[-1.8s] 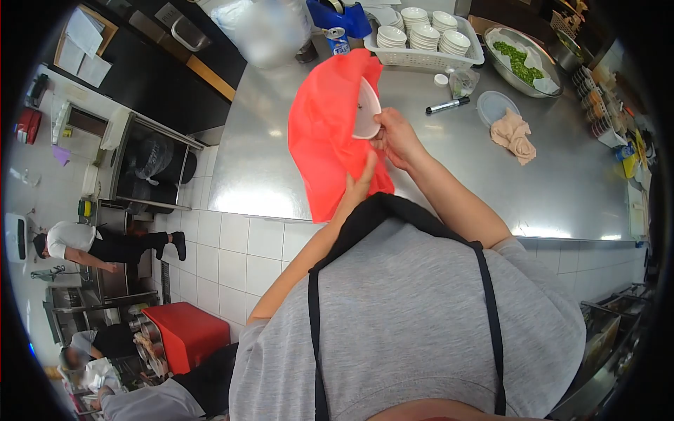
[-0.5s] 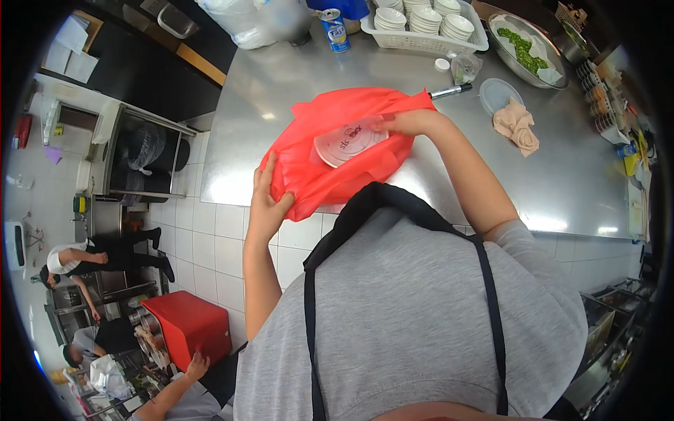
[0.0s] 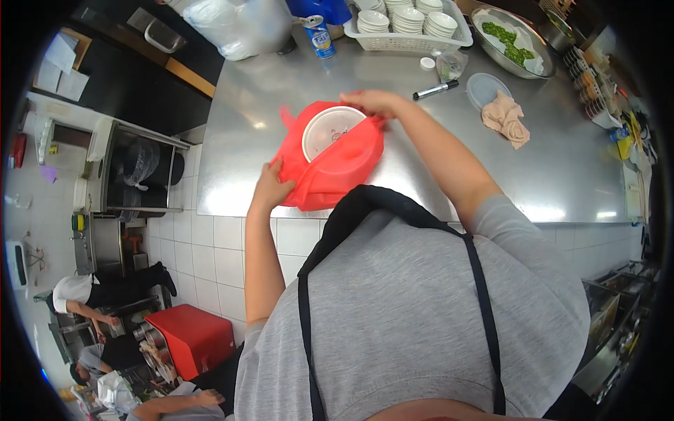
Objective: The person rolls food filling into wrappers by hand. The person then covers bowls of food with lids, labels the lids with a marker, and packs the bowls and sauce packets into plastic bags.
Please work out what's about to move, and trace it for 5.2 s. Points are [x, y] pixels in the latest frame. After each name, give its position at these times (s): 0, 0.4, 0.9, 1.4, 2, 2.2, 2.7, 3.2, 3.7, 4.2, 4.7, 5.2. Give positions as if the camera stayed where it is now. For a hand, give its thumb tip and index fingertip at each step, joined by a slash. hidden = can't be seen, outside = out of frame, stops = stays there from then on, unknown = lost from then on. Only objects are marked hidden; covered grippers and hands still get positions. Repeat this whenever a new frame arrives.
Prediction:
red plastic bag: [332, 160] [349, 169] [337, 146] [331, 146] [335, 139] [322, 145] [311, 138] stops
small clear bag of green citrus and sauce: [451, 65] [451, 65] [448, 67] [439, 68] [295, 132] [301, 128] [297, 171] [320, 157] [314, 166] stops
left hand: [290, 184]/[278, 156] [324, 209]/[294, 174] [288, 165]/[277, 136] [329, 176]/[317, 158] [328, 175]/[323, 168] [313, 176]/[307, 177] [295, 178]/[288, 152] [308, 205]/[303, 194] [354, 202]/[360, 201] [348, 210]/[355, 206] [338, 235]/[338, 221] [343, 247]/[347, 233]
right hand: [342, 95]/[347, 108] [386, 180]/[378, 140] [440, 68]/[441, 53] [439, 74]/[439, 53] [302, 133]/[305, 123] [307, 129]/[312, 116] [302, 169]/[303, 155] [324, 148]/[332, 144] [412, 189]/[410, 180] [411, 188]/[410, 180] [412, 188]/[411, 181] [398, 210]/[396, 198]

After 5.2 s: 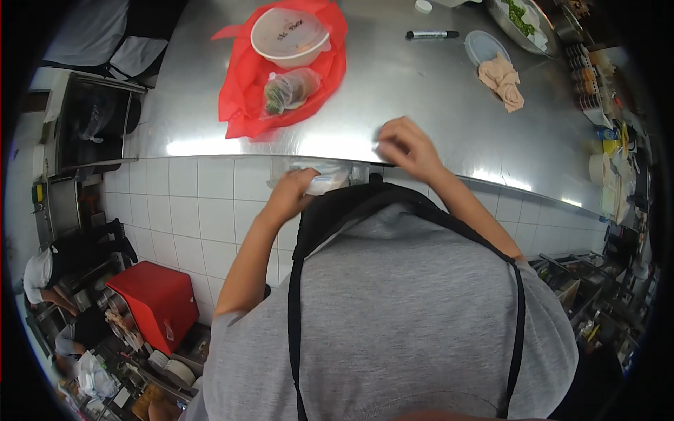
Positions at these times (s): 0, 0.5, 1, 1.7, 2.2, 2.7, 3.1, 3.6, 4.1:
clear packet of cutlery and napkins: [325, 181] [364, 115] [391, 46] [317, 67] [322, 49] [300, 73] [307, 73] [317, 81] [317, 81]
peach cloth: [501, 82] [501, 82] [501, 82] [501, 82] [501, 82] [501, 82] [501, 82] [501, 82] [525, 95]
left hand: [311, 192]/[316, 175] [339, 138]/[333, 104] [307, 102]/[286, 74] [322, 105]/[323, 96] [324, 112]/[334, 94] [319, 120]/[331, 104] [331, 136]/[345, 117] [483, 130]/[492, 107] [527, 99]/[533, 90]
right hand: [382, 151]/[380, 137] [384, 109]/[380, 81] [406, 33]/[416, 19] [328, 47]/[331, 32] [330, 62]/[321, 53] [301, 93]/[303, 63] [314, 100]/[313, 88] [590, 152]/[602, 152] [595, 172]/[602, 175]

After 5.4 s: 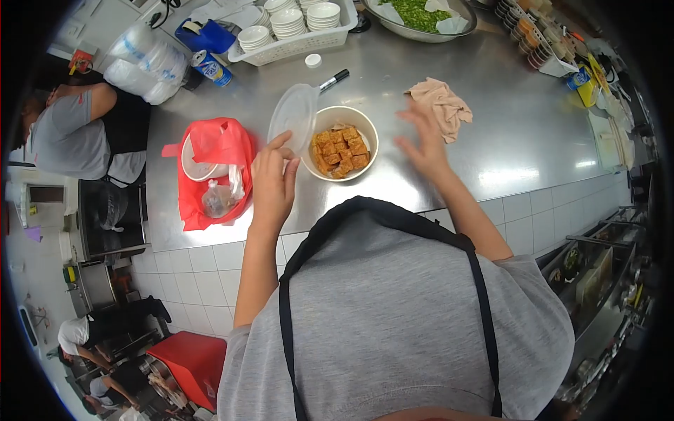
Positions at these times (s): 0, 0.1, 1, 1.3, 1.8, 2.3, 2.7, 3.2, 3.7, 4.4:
peach cloth: [441, 107] [428, 100] [441, 106] stops
translucent round plastic lid: [294, 120] [278, 122] [320, 113] [321, 115] [340, 139] [332, 165] [329, 166] [328, 165] [316, 118] [301, 114]
white paper bowl of fried tofu: [340, 144] [340, 144] [340, 144] [340, 144] [334, 141] [327, 166] [326, 167] [326, 167] [316, 126] [304, 119]
left hand: [300, 160]/[293, 158] [288, 163]/[282, 161] [313, 104]/[297, 80] [315, 104]/[306, 80] [321, 163]/[310, 149] [304, 142]/[312, 135] [307, 136]/[314, 131] [310, 129]/[321, 130] [280, 120]/[261, 114] [283, 137]/[266, 118]
right hand: [399, 137]/[403, 119] [422, 117]/[430, 101] [320, 95]/[317, 77] [316, 95]/[319, 72] [355, 110]/[353, 101] [339, 132]/[333, 127] [335, 130]/[331, 127] [333, 129]/[331, 128] [338, 94]/[326, 84] [319, 86]/[319, 70]

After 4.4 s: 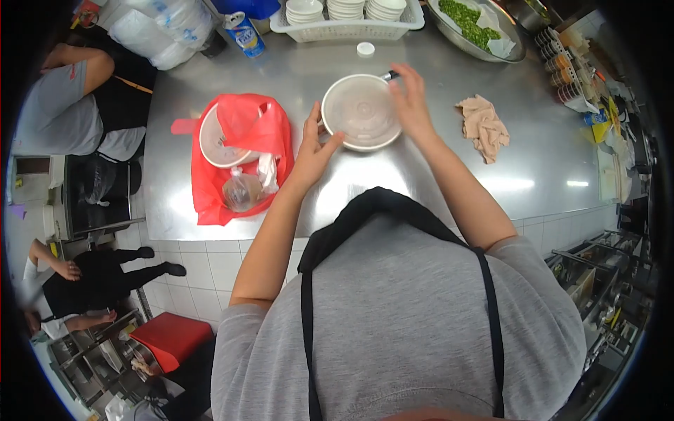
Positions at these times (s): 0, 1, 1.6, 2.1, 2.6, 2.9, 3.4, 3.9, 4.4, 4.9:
translucent round plastic lid: [362, 109] [362, 109] [362, 109] [362, 109] [364, 117] [382, 116] stops
white paper bowl of fried tofu: [362, 116] [362, 116] [362, 116] [362, 116] [363, 121] [381, 121] stops
black and silver marker: [389, 76] [389, 76] [389, 76] [389, 76] [389, 76] [386, 79] [436, 158] [401, 75] [380, 88] [382, 84]
black marker cap: [393, 74] [393, 74] [393, 74] [393, 74] [393, 74] [391, 101] [383, 170] [316, 133] [330, 127] [332, 129]
strip of clear tape: hidden outside outside [388, 96] [388, 124] [394, 123] [410, 119] hidden hidden hidden
strip of clear tape: hidden hidden outside [322, 50] [319, 102] [329, 114] hidden hidden hidden hidden
left hand: [342, 133]/[318, 105] outside outside [311, 42]/[315, 45] [333, 99]/[329, 93] [329, 120]/[322, 114] [400, 181]/[391, 165] [342, 128]/[335, 125] [357, 123]/[343, 118] [359, 124]/[344, 120]
right hand: [389, 85]/[390, 67] outside outside [410, 130]/[412, 108] [396, 133]/[394, 110] [394, 87]/[388, 74] [425, 173]/[421, 156] [390, 80]/[384, 80] [368, 106]/[369, 102] [374, 101]/[373, 97]

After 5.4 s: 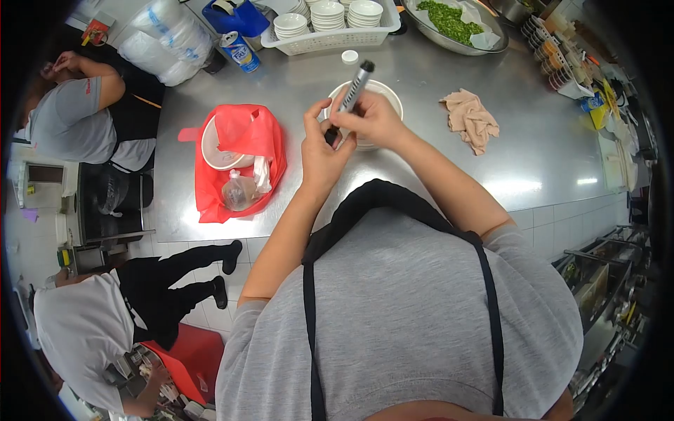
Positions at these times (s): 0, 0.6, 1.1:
black and silver marker: [352, 97] [432, 69] hidden
black marker cap: [332, 135] [419, 92] hidden
left hand: [357, 137]/[328, 105] [346, 154]/[314, 104] [214, 186]/[211, 185]
right hand: [334, 118]/[335, 114] [413, 78]/[416, 82] [323, 91]/[327, 78]

